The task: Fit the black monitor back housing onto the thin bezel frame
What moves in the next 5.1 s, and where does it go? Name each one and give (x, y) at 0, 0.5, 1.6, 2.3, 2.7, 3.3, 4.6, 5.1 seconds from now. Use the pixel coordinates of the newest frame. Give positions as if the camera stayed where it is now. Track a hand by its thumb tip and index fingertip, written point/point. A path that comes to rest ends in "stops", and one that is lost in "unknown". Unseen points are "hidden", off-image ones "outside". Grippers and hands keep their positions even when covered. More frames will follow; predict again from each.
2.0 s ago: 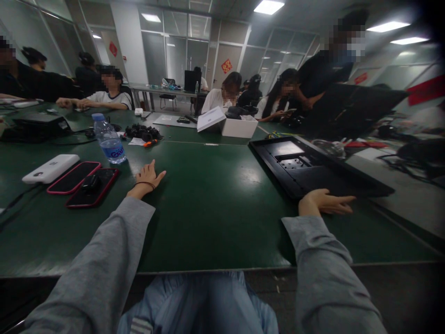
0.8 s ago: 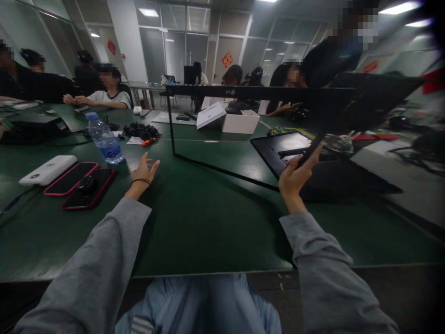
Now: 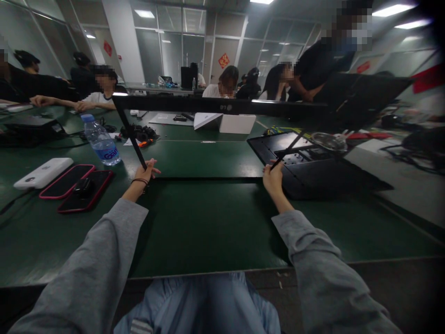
thin black monitor bezel frame: (214, 142) (209, 140) (211, 139) (207, 163) (206, 163) (207, 164) (209, 161) (214, 150)
left hand: (154, 158)/(156, 163) (153, 161)/(151, 162) (155, 163)/(152, 161) (154, 168)/(154, 169) (159, 167)/(154, 164) (170, 178)/(162, 166) (173, 180)/(170, 177) (171, 174)/(168, 171)
right hand: (267, 164)/(269, 161) (260, 168)/(263, 164) (266, 165)/(265, 165) (261, 173)/(262, 167) stops

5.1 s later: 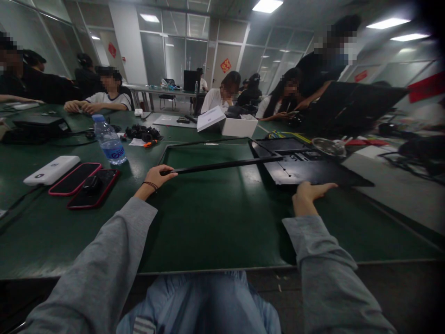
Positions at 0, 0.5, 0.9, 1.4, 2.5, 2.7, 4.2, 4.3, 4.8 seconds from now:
thin black monitor bezel frame: (219, 152) (223, 144) (222, 148) (215, 150) (211, 162) stops
black monitor back housing: (306, 163) (252, 156) (214, 163) stops
left hand: (177, 174)/(173, 171) (176, 171)/(171, 169) (178, 173)/(173, 169) (178, 174)/(173, 170) (176, 189)/(171, 184) (175, 190)/(171, 184) (161, 173)/(156, 170) (162, 172)/(157, 170) (170, 167)/(160, 151)
right hand: (307, 187)/(336, 187) (274, 175)/(291, 167) (260, 174)/(261, 164) (272, 170)/(271, 171) (264, 177)/(266, 170) (264, 178)/(266, 170) (265, 174)/(267, 167) (266, 173)/(269, 167) (268, 167)/(290, 153)

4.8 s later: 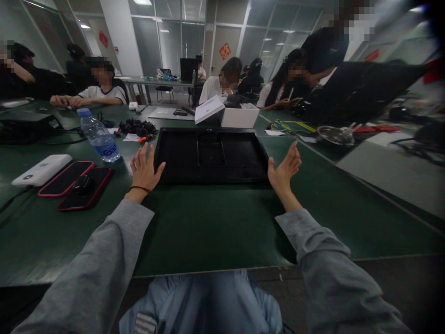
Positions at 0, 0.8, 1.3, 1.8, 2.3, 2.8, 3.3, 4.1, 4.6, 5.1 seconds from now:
thin black monitor bezel frame: (211, 155) (211, 155) (210, 155) (208, 155) (209, 158) (206, 159) (209, 158) (267, 156) (313, 155) (326, 145)
black monitor back housing: (211, 156) (211, 156) (210, 156) (208, 156) (209, 159) (206, 160) (209, 159) (266, 159) (312, 158) (309, 158)
right hand: (270, 159)/(294, 143) (268, 160)/(287, 146) (265, 164)/(272, 156) (263, 164)/(265, 159) (266, 166)/(267, 159) (260, 166)/(263, 159) (262, 165)/(264, 156) unknown

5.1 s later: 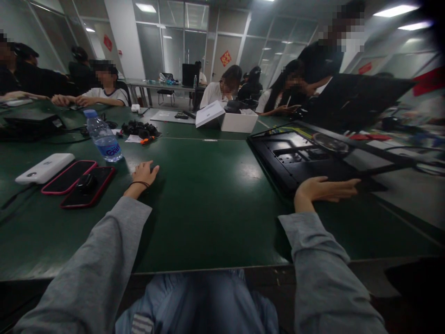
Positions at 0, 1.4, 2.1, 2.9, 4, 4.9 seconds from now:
thin black monitor bezel frame: (320, 151) (217, 141) (209, 155) (207, 148) (206, 166) (206, 165)
left hand: (157, 167)/(152, 162) (152, 160)/(146, 152) (155, 166)/(153, 163) (149, 161)/(148, 154) (153, 170)/(152, 167) (177, 188)/(176, 173)
right hand: (313, 163)/(333, 150) (264, 167)/(271, 158) (265, 170)/(264, 165) (270, 170)/(261, 165) (258, 175)/(258, 171) (263, 175)/(262, 170)

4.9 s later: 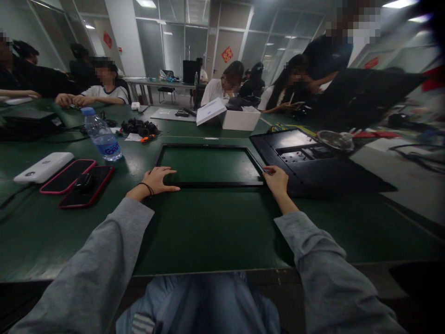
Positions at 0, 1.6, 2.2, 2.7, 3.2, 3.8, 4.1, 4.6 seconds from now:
thin black monitor bezel frame: (207, 164) (215, 146) (222, 129) (215, 145) (217, 152) (218, 156) stops
black monitor back housing: (309, 161) (311, 161) (256, 155) (219, 155) (217, 156) stops
left hand: (177, 187)/(176, 172) (171, 170)/(166, 168) (168, 165)/(162, 162) (172, 169)/(166, 165) (176, 174)/(171, 170) (183, 181)/(176, 175) (181, 183)/(173, 180) (161, 165)/(155, 160)
right hand: (265, 174)/(264, 169) (309, 184)/(344, 178) (272, 173)/(285, 163) (287, 156)/(277, 159) (271, 167)/(272, 157) (273, 168)/(274, 160) (270, 168)/(270, 161) (270, 169)/(270, 161)

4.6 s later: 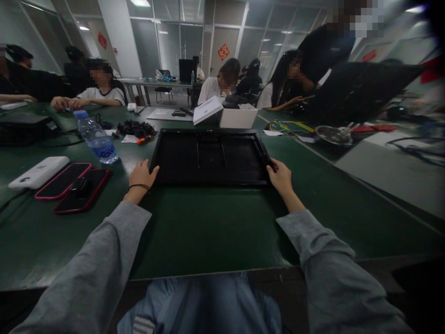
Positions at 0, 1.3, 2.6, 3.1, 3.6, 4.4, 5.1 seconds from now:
left hand: (157, 167)/(151, 162) (156, 169)/(153, 167) (153, 165)/(147, 171) (148, 160)/(144, 151) (164, 169)/(164, 157) (163, 170)/(165, 163) (163, 170)/(166, 164)
right hand: (267, 167)/(268, 159) (267, 168)/(268, 159) (263, 165)/(264, 160) (262, 164)/(264, 160) (262, 164)/(264, 160) (257, 163)/(271, 146) (262, 164)/(266, 153)

